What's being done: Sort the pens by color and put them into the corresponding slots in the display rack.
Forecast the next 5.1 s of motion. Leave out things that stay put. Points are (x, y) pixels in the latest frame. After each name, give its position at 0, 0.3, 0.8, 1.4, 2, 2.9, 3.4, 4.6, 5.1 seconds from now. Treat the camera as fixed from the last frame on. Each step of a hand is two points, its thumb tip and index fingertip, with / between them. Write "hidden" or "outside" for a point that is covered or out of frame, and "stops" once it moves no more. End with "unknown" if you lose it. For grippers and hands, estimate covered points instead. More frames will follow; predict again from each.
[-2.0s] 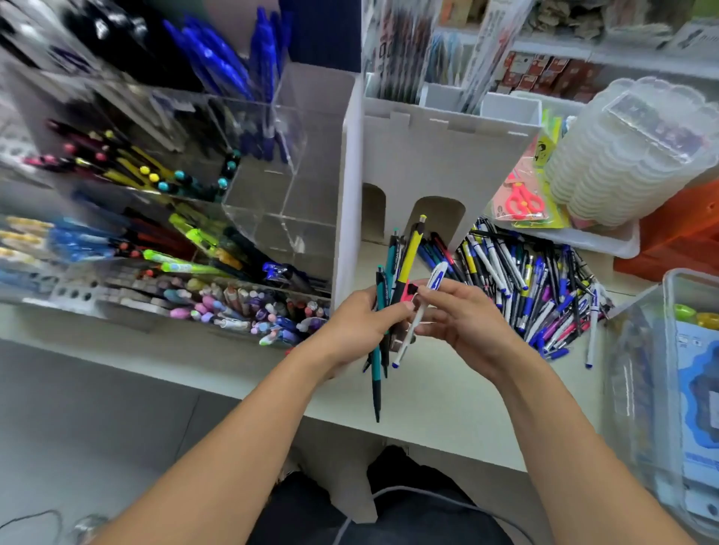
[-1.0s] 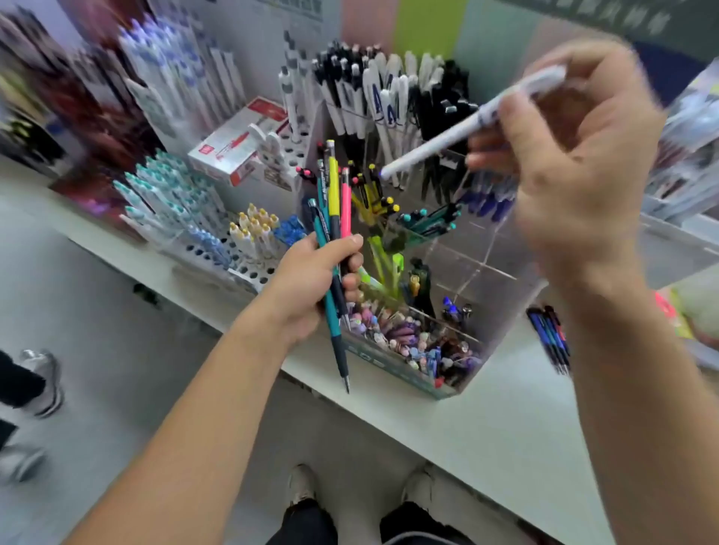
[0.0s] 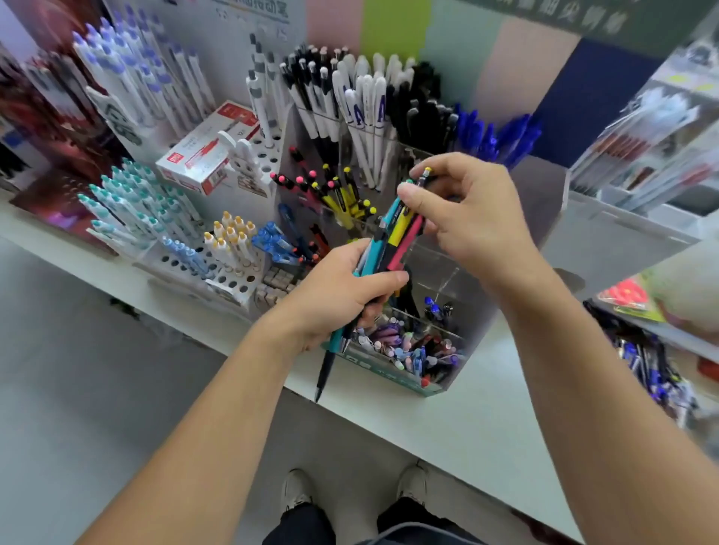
bunch of mixed-color pens: (373, 261) (377, 276) (380, 284) (369, 289) (342, 295) (306, 260) (294, 256) (301, 239) (317, 244)
yellow and black pen: (400, 225) (494, 238) (436, 296) (445, 314) (432, 311) (448, 239) (376, 171) hidden hidden
pair of teal pens: hidden (385, 248) (390, 265) (397, 290) (374, 293) (401, 204) (381, 221) stops
white pen with blue clip: hidden (395, 248) hidden hidden (375, 266) (327, 250) (318, 248) (385, 112) (386, 126)
pink and black pens: (404, 244) (403, 262) (396, 265) (387, 269) (355, 254) (312, 226) (300, 224) (315, 204) (350, 216)
grey pen: hidden hidden (389, 252) (372, 256) (337, 261) (291, 230) (279, 228) (292, 211) (313, 207)
teal pen with black grip: (337, 335) (342, 351) (332, 373) (326, 371) (331, 366) (306, 330) (291, 330) (302, 314) (299, 326)
left hand: (404, 274)/(389, 272) (408, 287)/(392, 288) (415, 304)/(394, 290) (412, 321)/(395, 283) (360, 270)/(369, 283) (324, 239)/(324, 243) (316, 239)/(315, 239) (326, 219)/(323, 227) (352, 238)/(346, 238)
right hand: (403, 183)/(411, 175) (489, 189)/(476, 170) (402, 243)/(409, 227) (400, 259)/(409, 263) (384, 266)/(394, 249) (403, 206)/(408, 186) (359, 101)/(376, 115) (384, 50)/(393, 41) (356, 115)/(384, 137)

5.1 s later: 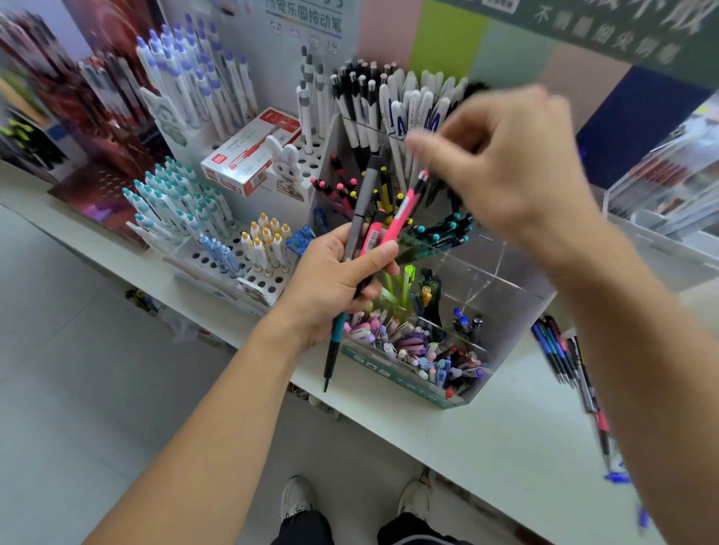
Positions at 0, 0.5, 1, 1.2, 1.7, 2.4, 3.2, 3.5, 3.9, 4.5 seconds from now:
bunch of mixed-color pens: (359, 249) (367, 293) (289, 279) (302, 272) (377, 302) hidden hidden hidden hidden hidden
pink and black pens: (394, 225) (402, 270) (373, 119) (349, 168) hidden hidden hidden hidden hidden hidden
grey pen: (359, 214) (384, 253) (300, 242) (307, 241) (421, 244) (488, 318) (475, 310) stops
teal pen with black grip: (338, 328) (338, 363) (284, 333) (300, 321) (347, 340) (433, 323) (438, 285) (498, 178) (444, 229) hidden
left hand: (395, 246)/(388, 245) (405, 292)/(407, 290) (284, 233)/(325, 257) (302, 248)/(332, 245) (405, 277)/(425, 248) (435, 292)/(431, 265) (448, 290)/(424, 254) (416, 273)/(408, 257) (430, 271)/(406, 218) (572, 348)/(573, 352)
right hand: (414, 128)/(434, 151) (396, 266)/(395, 268) (368, 99)/(372, 106) (351, 158)/(350, 159) (427, 211)/(429, 251) (492, 317)/(499, 316) (447, 264)/(445, 276) (535, 138)/(523, 156) (452, 204)/(456, 212) (640, 345)/(624, 332)

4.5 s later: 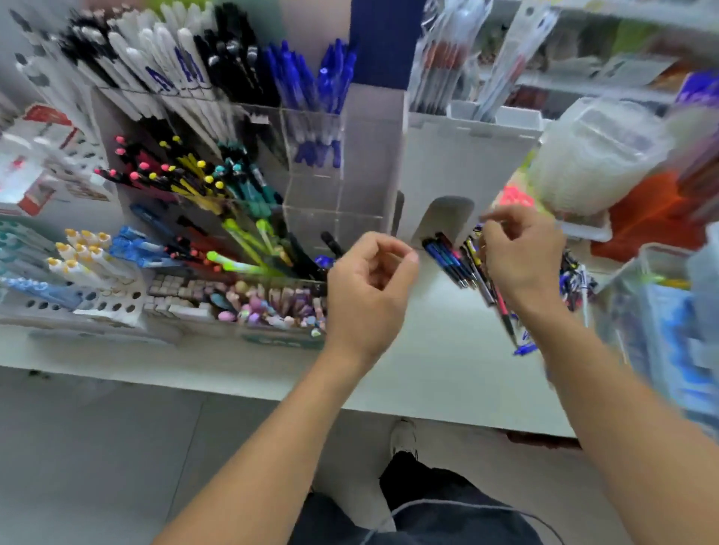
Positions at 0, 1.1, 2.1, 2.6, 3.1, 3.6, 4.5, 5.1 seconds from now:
pile of assorted pens: (506, 281) (534, 277) (519, 295) (516, 294) (510, 296) (509, 303) (500, 311) (513, 317)
left hand: (411, 255)/(410, 258) (473, 251)/(443, 263) (473, 265)/(446, 275) (476, 269)/(433, 270) (479, 274)/(434, 267) (469, 288)/(447, 285) (466, 284)/(451, 274) (456, 267)/(433, 253)
right hand: (483, 229)/(470, 223) (495, 253)/(512, 240) (499, 232)/(523, 242) (527, 241)/(555, 239) (537, 248)/(576, 248) (510, 256)/(516, 256) (458, 245)/(475, 221) (463, 264)/(473, 270)

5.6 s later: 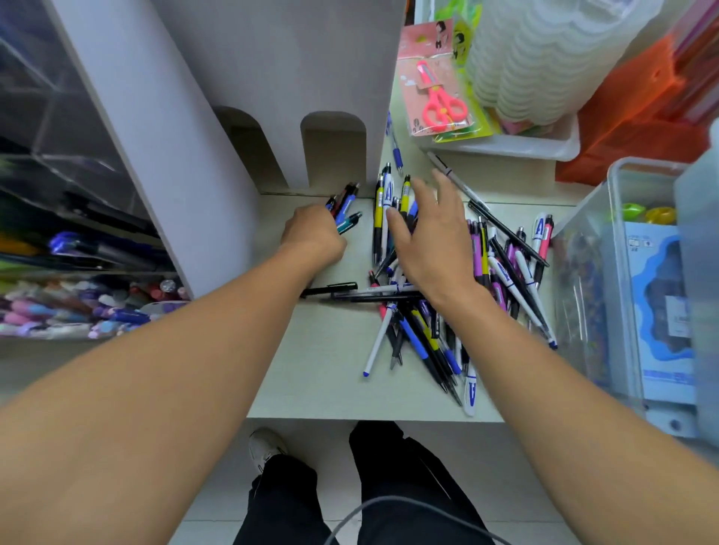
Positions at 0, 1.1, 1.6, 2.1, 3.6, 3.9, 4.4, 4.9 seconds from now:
pile of assorted pens: (444, 281) (452, 287) (414, 289) stops
bunch of mixed-color pens: (337, 216) (308, 283) (278, 263) outside outside outside outside outside
pair of white pens: (371, 294) (370, 301) (356, 321) (15, 372) outside outside outside outside
pair of black pens: (337, 291) (350, 293) (267, 343) hidden outside outside outside outside
blue and black pen: (345, 203) (322, 273) (296, 238) outside outside outside outside outside
pink and black pen: hidden (323, 251) (287, 207) outside outside outside outside outside
teal pen with black grip: (348, 224) (301, 277) (266, 255) outside outside outside outside outside
left hand: (338, 237)/(327, 228) (320, 300)/(316, 303) (306, 287)/(305, 292) outside outside outside outside outside
right hand: (387, 209)/(414, 175) (426, 284)/(403, 279) (374, 311)/(395, 319) (22, 350)/(40, 365) outside unknown

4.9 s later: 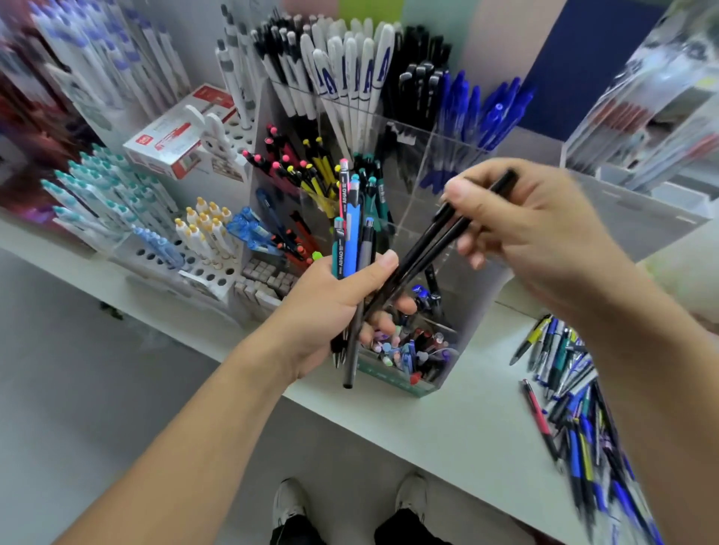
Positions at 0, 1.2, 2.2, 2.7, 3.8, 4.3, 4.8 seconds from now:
bunch of mixed-color pens: (352, 264) (346, 236) (392, 265) (388, 275) (236, 312) (241, 303) (245, 297)
pair of black pens: (433, 242) (455, 54) (426, 74) (426, 74) hidden hidden hidden
blue and black pen: (352, 234) (353, 213) (417, 259) (451, 230) (255, 220) hidden hidden
pink and black pen: (344, 202) (331, 200) (401, 216) (414, 235) (232, 270) (245, 261) (276, 133)
teal pen with black grip: (338, 253) (321, 230) (378, 250) (381, 269) (220, 297) (228, 288) (238, 256)
grey pen: (358, 303) (357, 271) (387, 314) (367, 329) (239, 351) (233, 348) (245, 311)
left hand: (394, 258)/(395, 279) (374, 217)/(390, 233) (442, 284)/(433, 293) (420, 276)/(439, 281) (256, 291)/(279, 300) (268, 285)/(293, 299) (278, 277)/(272, 276)
right hand: (449, 190)/(448, 203) outside (406, 222)/(416, 233) (467, 200)/(466, 204) (272, 209)/(261, 204) (278, 199)/(286, 216) (279, 113)/(279, 113)

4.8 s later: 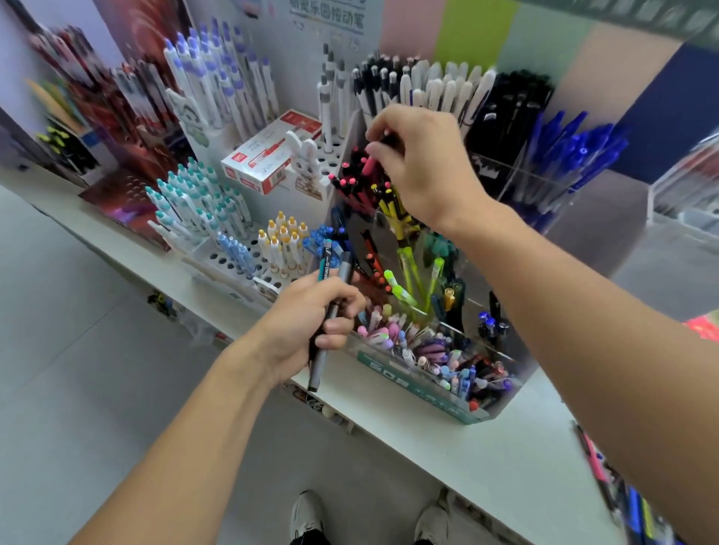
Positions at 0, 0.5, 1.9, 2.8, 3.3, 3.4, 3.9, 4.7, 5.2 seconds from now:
pile of assorted pens: (618, 494) (618, 494) (618, 494) (618, 494) (649, 468) (648, 461) (658, 472) (642, 466) (634, 460)
bunch of mixed-color pens: (326, 309) (337, 279) hidden hidden hidden hidden hidden hidden hidden
pink and black pen: (373, 161) (359, 178) hidden hidden hidden hidden hidden hidden hidden
grey pen: (329, 323) (345, 279) (466, 263) (544, 321) hidden hidden hidden hidden hidden
bunch of white, blue and black pens: hidden hidden hidden (718, 408) (633, 389) (629, 389) (624, 387) (554, 389) (563, 400)
left hand: (357, 293)/(352, 291) (353, 281)/(352, 287) (449, 286)/(454, 270) (664, 411)/(661, 392) (658, 425)/(586, 373) (656, 428)/(590, 369) (618, 407)/(600, 393) (549, 405)/(535, 389) (559, 420)/(546, 407)
right hand: (375, 143)/(374, 143) (371, 137)/(387, 164) (477, 205)/(485, 234) (643, 461)/(681, 479) (633, 492)/(649, 493) (633, 482)/(646, 488) (641, 480)/(659, 493) outside (657, 529)/(679, 542)

